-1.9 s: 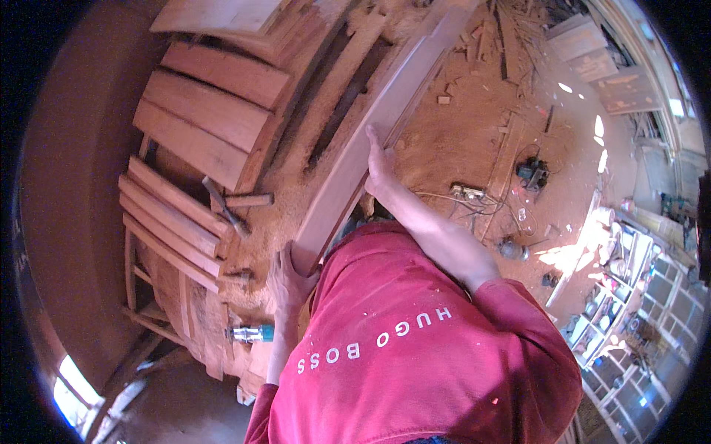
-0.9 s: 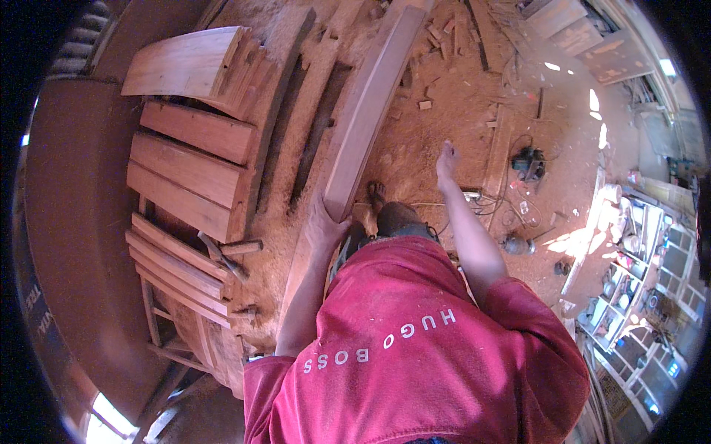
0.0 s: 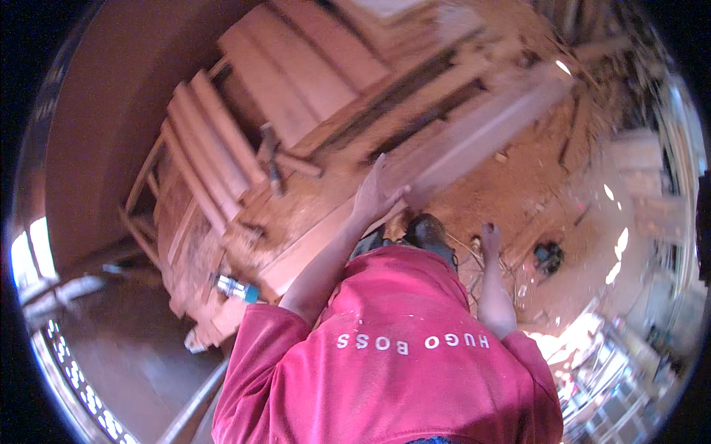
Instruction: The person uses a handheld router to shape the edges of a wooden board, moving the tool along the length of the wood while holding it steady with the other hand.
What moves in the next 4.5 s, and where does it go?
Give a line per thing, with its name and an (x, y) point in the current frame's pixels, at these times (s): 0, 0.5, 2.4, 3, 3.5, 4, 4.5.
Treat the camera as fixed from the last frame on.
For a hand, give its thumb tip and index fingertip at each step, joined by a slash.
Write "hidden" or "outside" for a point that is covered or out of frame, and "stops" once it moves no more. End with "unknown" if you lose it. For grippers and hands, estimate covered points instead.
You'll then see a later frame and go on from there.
long wooden board with moulded edge: (189, 181) (185, 172) (377, 158) (481, 135) (507, 118) (508, 119) (498, 131)
left hand: (407, 189)/(378, 156) (215, 201)/(206, 208) (312, 280)/(292, 246) (407, 213)/(395, 177) (442, 190)/(435, 153) (446, 192)/(436, 150) (328, 260)/(316, 254)
right hand: (484, 223)/(486, 226) (457, 259)/(462, 257) (346, 181)/(355, 182) (478, 149)/(497, 144) (496, 135)/(514, 132) (498, 136)/(512, 133) (506, 204)/(507, 204)

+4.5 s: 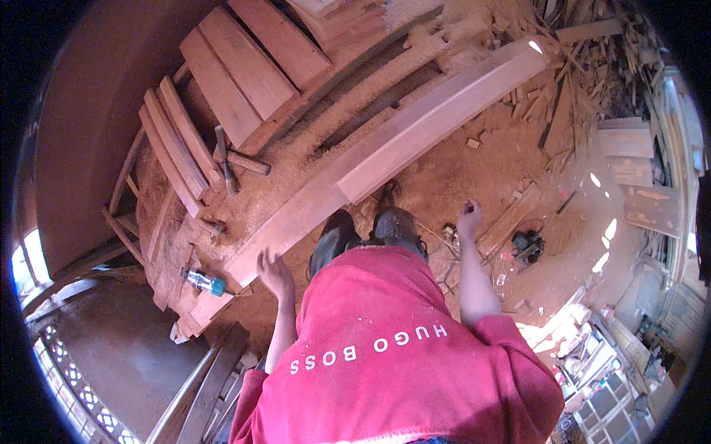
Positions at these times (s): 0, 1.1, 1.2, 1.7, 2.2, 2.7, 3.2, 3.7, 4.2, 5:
long wooden board with moulded edge: (444, 113) (444, 113) (444, 113) (444, 113) (444, 113) (444, 113) (444, 113) (444, 113) (444, 113) (469, 106)
blue and silver handheld router: (204, 282) (211, 276) (211, 276) (195, 283) (302, 394) (366, 411) outside outside (530, 389) (562, 198)
left hand: (276, 254)/(266, 248) (216, 273)/(214, 277) (209, 270)/(205, 272) (188, 283)/(188, 276) (295, 399)/(308, 391) (287, 362)/(307, 358) (352, 251)/(366, 240) (433, 421)/(460, 418) (494, 421)/(531, 419) (464, 131)/(474, 85)
right hand: (464, 194)/(466, 193) (383, 318)/(391, 316) (379, 318)/(387, 315) (300, 348)/(305, 337) (295, 382)/(316, 370) (368, 424)/(380, 408) outside outside (519, 323)/(540, 329) (541, 177)/(564, 196)

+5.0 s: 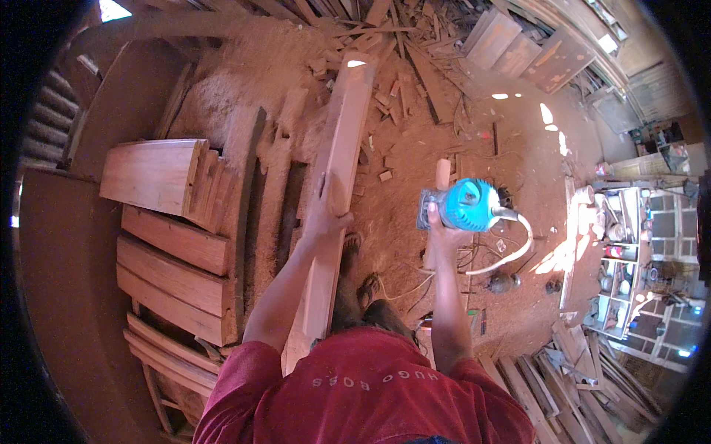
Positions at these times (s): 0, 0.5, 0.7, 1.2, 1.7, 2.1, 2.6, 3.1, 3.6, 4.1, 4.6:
long wooden board with moulded edge: (338, 189) (341, 209) (338, 207) (339, 209) (341, 209) (343, 208) (345, 208) (345, 206) stops
blue and silver handheld router: (461, 206) (403, 143) (391, 126) (395, 113) (397, 108) (397, 105) (396, 103) (397, 99) (396, 96) (399, 85) (396, 75)
left hand: (350, 215)/(325, 172) (349, 201)/(328, 174) (335, 148)/(334, 138) (341, 143)/(341, 133) (342, 144)/(341, 133) (343, 144)/(341, 133) (345, 143)/(342, 132) (346, 146)/(343, 134) stops
right hand: (430, 206)/(466, 193) (377, 147)/(406, 133) (366, 133)/(391, 120) (368, 118)/(392, 110) (366, 113)/(395, 105) (368, 109)/(396, 101) (368, 107)/(396, 98) (369, 102)/(402, 94) (366, 97)/(401, 92) (371, 86)/(404, 81) (368, 75)/(402, 73)

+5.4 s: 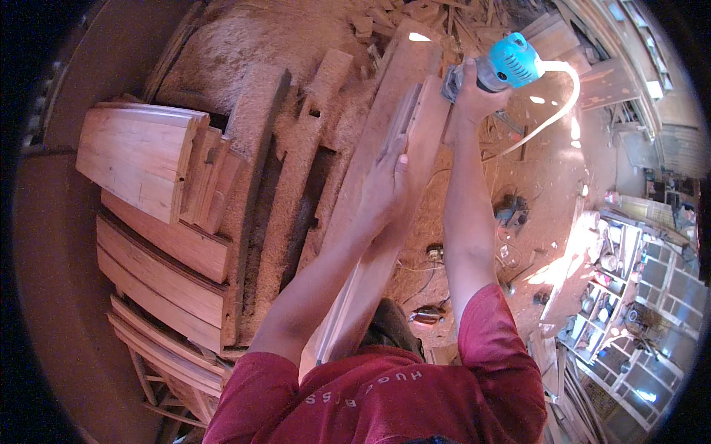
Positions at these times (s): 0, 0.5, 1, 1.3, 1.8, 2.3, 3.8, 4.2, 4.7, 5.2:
long wooden board with moulded edge: (388, 224) (389, 225) (386, 229) (385, 230) (382, 231) (382, 226) (368, 269) (373, 254) (370, 271) (368, 275)
blue and silver handheld router: (500, 67) (492, 85) (485, 113) (483, 119) (478, 141) (464, 183) (430, 281) (407, 326) (388, 362) (381, 368)
left hand: (402, 158)/(402, 139) (398, 154)/(402, 138) (398, 153)/(402, 138) (397, 152)/(400, 138) (400, 151)/(401, 136) (399, 143)/(397, 137) (365, 242)/(370, 214) (379, 236)/(370, 209) (377, 247)/(377, 228) (373, 249)/(371, 226)
right hand: (467, 58)/(500, 66) (460, 78)/(496, 81) (445, 107)/(489, 109) (444, 113)/(492, 116) (440, 139)/(478, 134) (427, 183)/(466, 172) (386, 286)/(433, 266) (366, 326)/(401, 311) (346, 357)/(369, 344) (344, 357)/(376, 343)

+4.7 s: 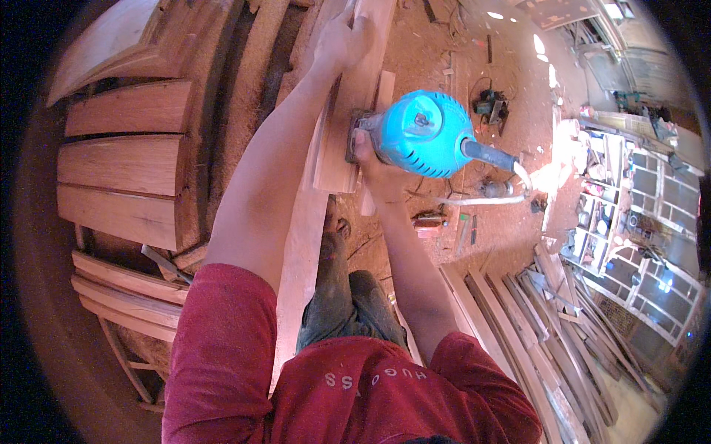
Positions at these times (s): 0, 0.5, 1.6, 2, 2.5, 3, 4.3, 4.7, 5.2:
long wooden board with moulded edge: (360, 61) (359, 62) (359, 67) (361, 66) (364, 61) (356, 63) (359, 40) (360, 31) (364, 14)
blue and silver handheld router: (413, 134) (402, 196) (395, 215) (408, 173) (419, 94) (427, 26) outside outside outside
left hand: (364, 14)/(361, 13) (361, 9)/(354, 6) (358, 11)/(346, 6) (359, 20)/(349, 6) (354, 20)/(350, 11) (349, 18)/(347, 15) (355, 27)/(341, 18) (354, 32)/(339, 21) (352, 38)/(339, 24)
right hand: (350, 134)/(379, 117) (347, 188)/(386, 155) (344, 199)/(395, 171) (352, 163)/(393, 140) (360, 93)/(415, 82) (377, 29)/(433, 24) outside outside outside

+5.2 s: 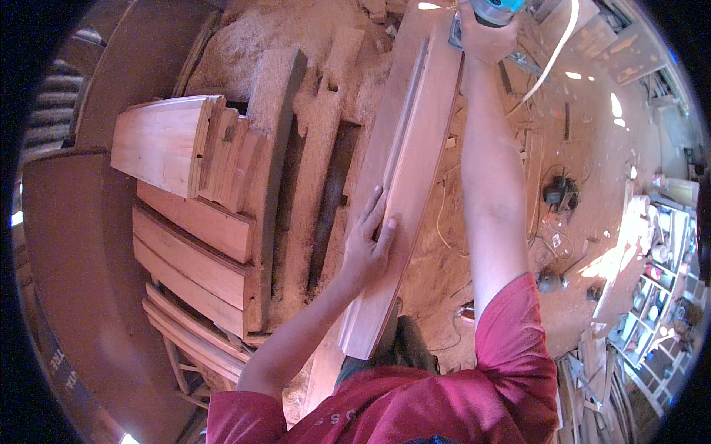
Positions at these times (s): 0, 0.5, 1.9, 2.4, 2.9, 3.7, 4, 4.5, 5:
long wooden board with moulded edge: (410, 180) (408, 192) (366, 239) (336, 363) (377, 296) (351, 293) (348, 269) (360, 321) (370, 399)
blue and silver handheld router: (489, 13) (488, 32) (462, 408) (513, 421) (515, 417) (509, 431) (512, 434) (508, 436) outside
left hand: (392, 221)/(383, 192) (384, 218)/(383, 191) (396, 219)/(388, 200) (353, 370)/(369, 331) (381, 320)/(378, 284) (321, 273)/(351, 265) (337, 250)/(367, 257) (346, 317)/(347, 290) (377, 417)/(353, 399)
right hand: outside/(497, 0) (471, 11)/(509, 17) (458, 399)/(472, 388) (510, 412)/(519, 411) (515, 407)/(523, 411) (516, 421)/(519, 428) (513, 422)/(517, 424) (503, 428)/(517, 425) outside

